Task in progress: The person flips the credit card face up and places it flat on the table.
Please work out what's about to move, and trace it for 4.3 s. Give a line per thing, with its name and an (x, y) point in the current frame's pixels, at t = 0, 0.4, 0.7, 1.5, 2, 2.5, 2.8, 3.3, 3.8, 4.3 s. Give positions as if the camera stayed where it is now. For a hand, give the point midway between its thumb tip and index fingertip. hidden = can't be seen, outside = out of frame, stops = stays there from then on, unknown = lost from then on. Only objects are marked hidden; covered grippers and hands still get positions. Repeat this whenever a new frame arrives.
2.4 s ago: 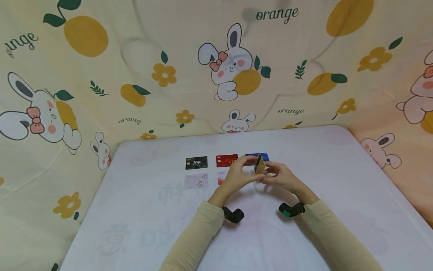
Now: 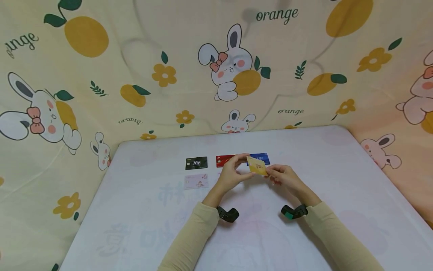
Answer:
gold VIP credit card: (257, 166) (259, 167) (259, 170) (261, 172) stops
left hand: (256, 164) (255, 167) (254, 170) (256, 172) stops
right hand: (269, 171) (273, 171) (274, 172) (276, 174) stops

